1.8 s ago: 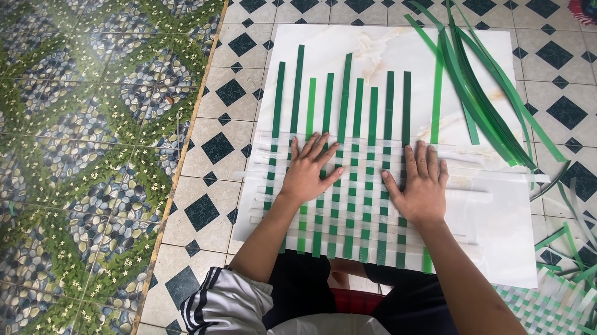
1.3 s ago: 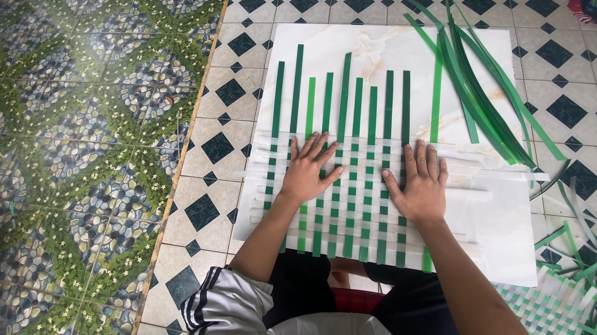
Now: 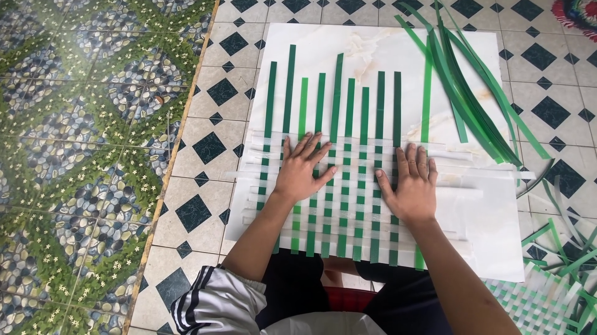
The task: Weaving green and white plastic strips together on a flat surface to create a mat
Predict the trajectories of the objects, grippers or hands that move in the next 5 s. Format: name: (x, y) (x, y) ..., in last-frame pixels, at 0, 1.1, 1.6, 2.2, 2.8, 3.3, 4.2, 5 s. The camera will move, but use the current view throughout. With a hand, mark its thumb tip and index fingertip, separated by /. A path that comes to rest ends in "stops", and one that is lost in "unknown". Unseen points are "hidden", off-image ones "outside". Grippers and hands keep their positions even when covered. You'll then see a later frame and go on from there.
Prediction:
right hand: (375, 173)/(398, 150) (364, 180)/(397, 145) (373, 173)/(416, 150) (405, 165)/(431, 157) (478, 154)/(482, 162) (440, 157)/(441, 157) (443, 163)/(444, 163) (443, 162)/(443, 160)

